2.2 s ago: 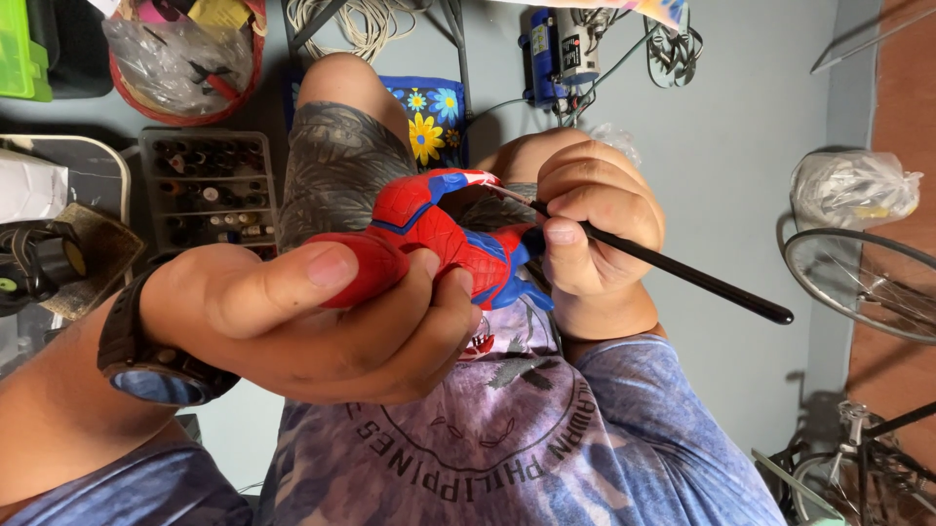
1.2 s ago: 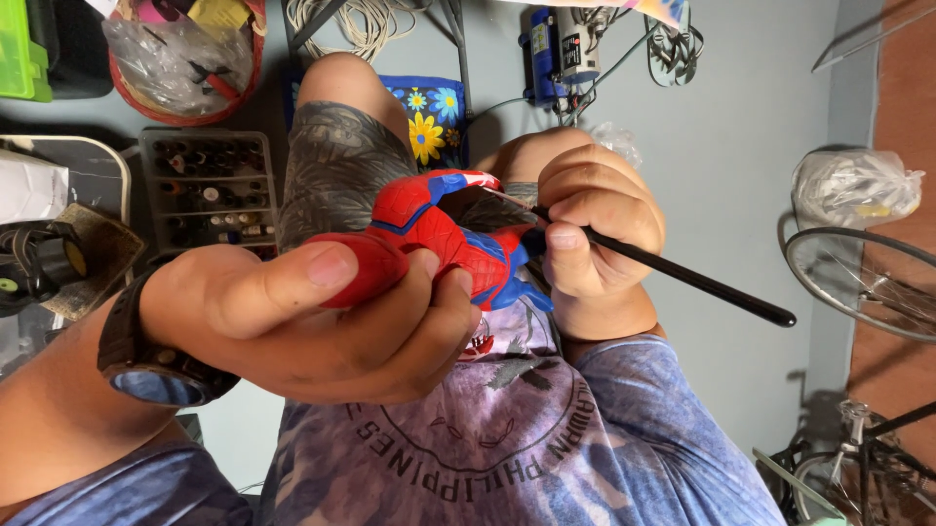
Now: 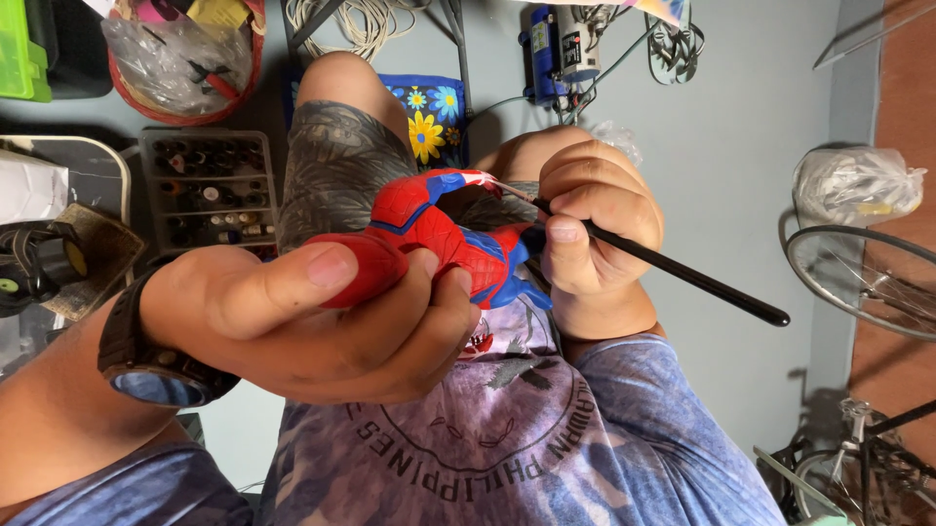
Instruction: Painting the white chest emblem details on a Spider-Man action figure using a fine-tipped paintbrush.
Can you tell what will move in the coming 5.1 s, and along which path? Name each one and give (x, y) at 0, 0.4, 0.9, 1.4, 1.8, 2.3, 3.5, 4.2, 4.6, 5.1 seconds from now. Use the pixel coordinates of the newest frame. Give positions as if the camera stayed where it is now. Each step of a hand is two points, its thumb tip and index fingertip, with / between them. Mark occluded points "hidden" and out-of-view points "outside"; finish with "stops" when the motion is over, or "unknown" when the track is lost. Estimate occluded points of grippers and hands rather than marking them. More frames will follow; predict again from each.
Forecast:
Spider-Man action figure: (456, 253) (456, 253) (456, 253) (455, 253) (453, 261) (457, 271) (500, 119) outside outside outside
black fine-tipped paintbrush: (641, 251) (640, 252) (647, 249) (646, 244) (668, 246) (683, 247) (619, 207) (627, 125) (613, 124) (581, 170)
left hand: (414, 325)/(451, 297) (414, 329)/(448, 297) (420, 322)/(449, 298) (420, 328)/(445, 300) (424, 338)/(449, 306) (406, 323)/(447, 303) (465, 158)/(507, 143) (496, 59)/outside (508, 27)/outside outside
right hand: (559, 221)/(563, 208) (559, 225)/(561, 209) (565, 223)/(565, 208) (561, 215)/(561, 206) (623, 228)/(620, 205) (647, 233)/(650, 214) (552, 173)/(591, 152) (584, 57)/(655, 58) (565, 60)/(636, 57) (556, 120)/(584, 111)

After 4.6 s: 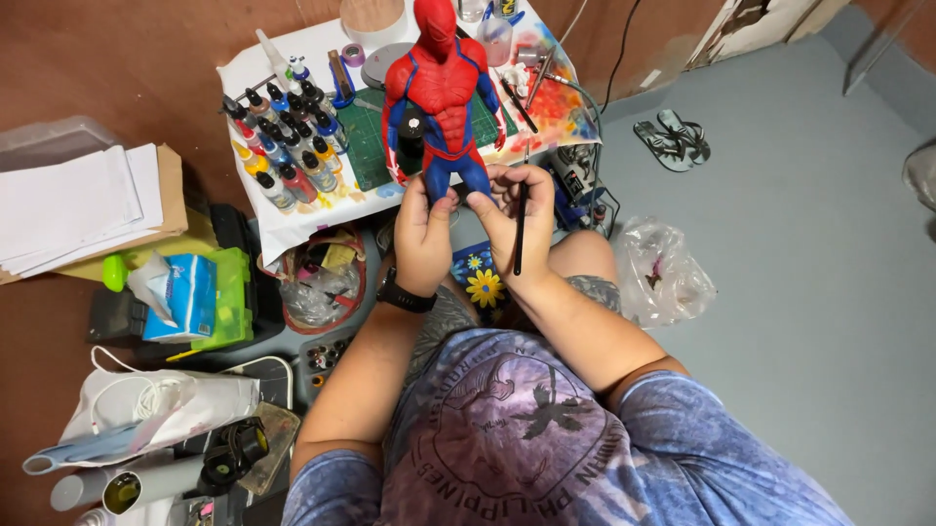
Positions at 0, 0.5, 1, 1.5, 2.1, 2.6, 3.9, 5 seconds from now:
Spider-Man action figure: (446, 123) (319, 138) (177, 226) (133, 282) (133, 291) (128, 302) (131, 302) (110, 309)
black fine-tipped paintbrush: (521, 213) (554, 253) stops
left hand: (442, 193)/(443, 178) (349, 205)/(360, 204) (222, 284)/(214, 272) (189, 328)/(181, 317) (192, 331)/(182, 321) (192, 330)/(192, 317) (200, 325)/(205, 301) (186, 328)/(159, 342)
right hand: (471, 194)/(512, 175) (521, 229)/(535, 216) (534, 239)/(539, 228) (531, 248)/(535, 239) stops

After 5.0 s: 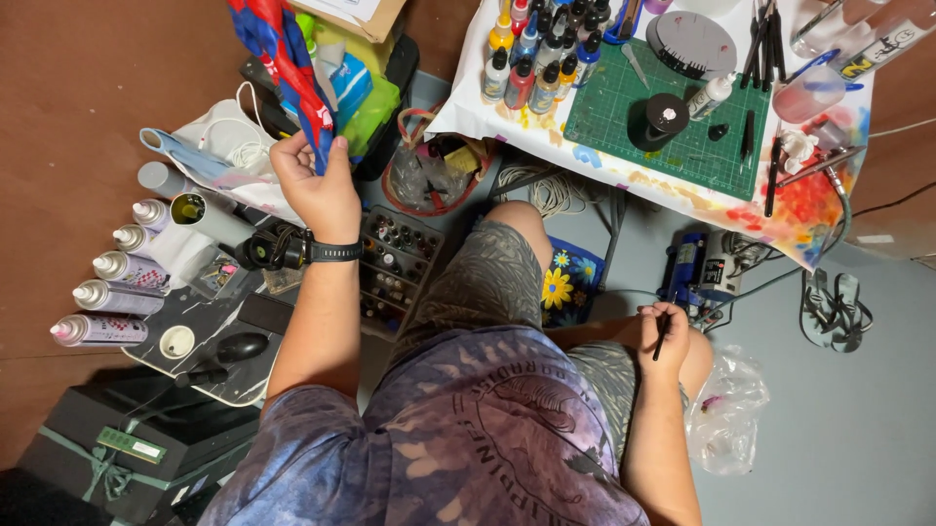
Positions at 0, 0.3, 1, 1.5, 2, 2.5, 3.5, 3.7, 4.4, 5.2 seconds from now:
Spider-Man action figure: (295, 76) (290, 62) (308, 57) (326, 59) (358, 72) (349, 76) (347, 88) (349, 89) (518, 30) outside
left hand: (335, 139)/(309, 134) (328, 139)/(298, 134) (325, 134)/(300, 131) (344, 139)/(314, 129) (368, 153)/(343, 140) (362, 159)/(347, 145) (357, 169)/(365, 147) (359, 169)/(366, 149) (508, 110)/(523, 94) (690, 20)/outside

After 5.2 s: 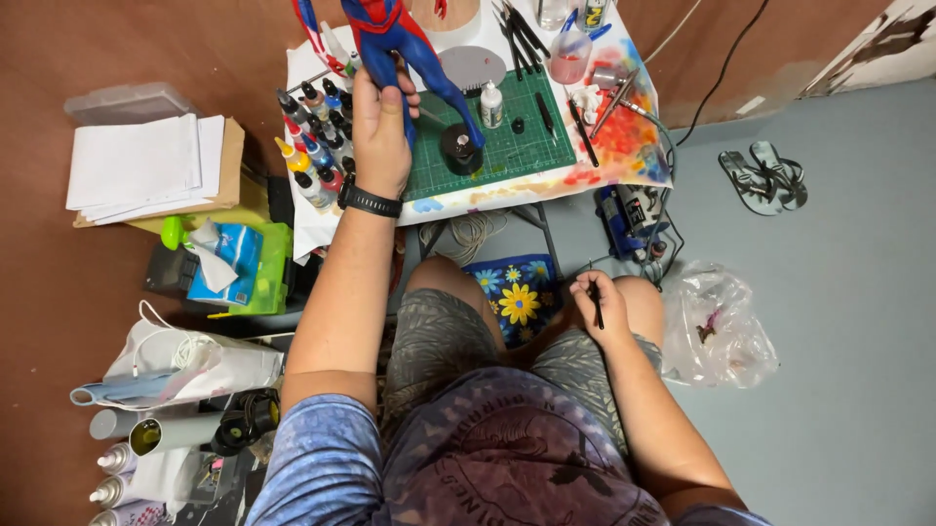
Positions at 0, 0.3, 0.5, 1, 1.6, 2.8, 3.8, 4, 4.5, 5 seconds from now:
Spider-Man action figure: (380, 23) outside outside outside (347, 109) (407, 117) stops
black fine-tipped paintbrush: (595, 301) (595, 299) (597, 296) (597, 297) (614, 314) (516, 119) (514, 116) (505, 119) (485, 123) (484, 123)
small white paint dropper bottle: (491, 105) (491, 105) (491, 105) (491, 105) (491, 105) (489, 104) (485, 108) (481, 115) (468, 121) (467, 121)
left hand: (391, 86)/(397, 62) (388, 57)/(400, 50) (381, 48)/(393, 39) (371, 56)/(386, 51) (358, 167)/(364, 132) (406, 168)/(413, 143) stops
right hand: (574, 287)/(578, 283) (575, 286)/(577, 282) (576, 286)/(579, 281) (575, 286)/(578, 281) (599, 276)/(579, 275) (489, 121)/(505, 72) (503, 122)/(481, 91) (505, 111)/(478, 97) (491, 108)/(469, 104) (482, 103)/(473, 105)

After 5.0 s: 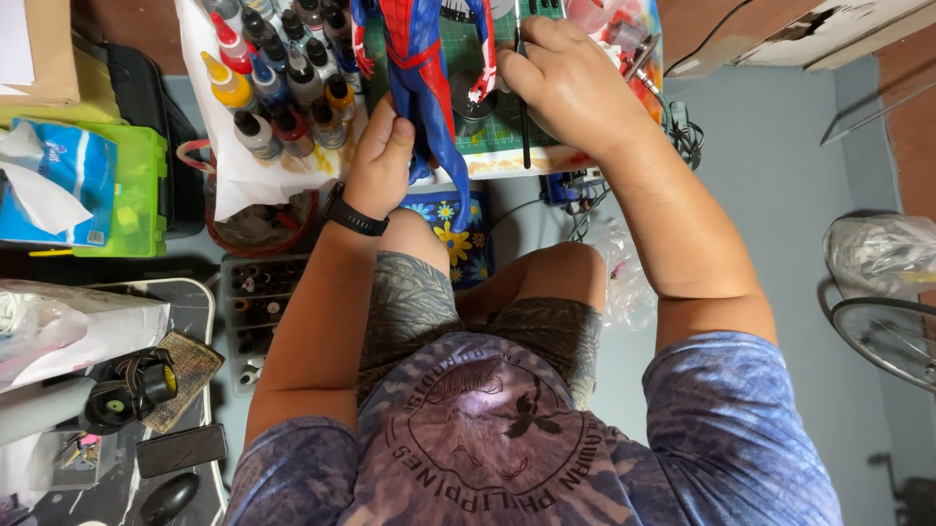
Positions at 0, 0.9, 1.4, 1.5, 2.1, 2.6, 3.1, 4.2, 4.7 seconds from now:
Spider-Man action figure: (412, 51) (412, 48) (403, 39) (416, 42) (480, 75) (480, 62) (409, 72) (414, 67) (416, 42)
black fine-tipped paintbrush: (522, 88) (530, 88) (546, 58) (543, 51) (561, 72) (578, 93) (566, 115) (550, 103) (585, 101)
small white paint dropper bottle: (502, 80) (500, 80) (519, 35) (514, 36) (524, 47) (516, 48) stops
left hand: (403, 124)/(413, 81) (402, 122)/(420, 85) (393, 117)/(411, 87) (399, 118)/(424, 93) (442, 162)/(460, 158) (437, 168)/(444, 150) (393, 162)/(414, 162) (389, 157)/(394, 129) (392, 144)/(378, 112)
right hand: (523, 58)/(516, 61) (531, 71)/(515, 61) (513, 59)/(539, 13) (508, 63)/(533, 15) (508, 57)/outside (601, 53)/(594, 48) (530, 110)/(522, 101) (522, 98)/(513, 89) (557, 92)/(552, 85)

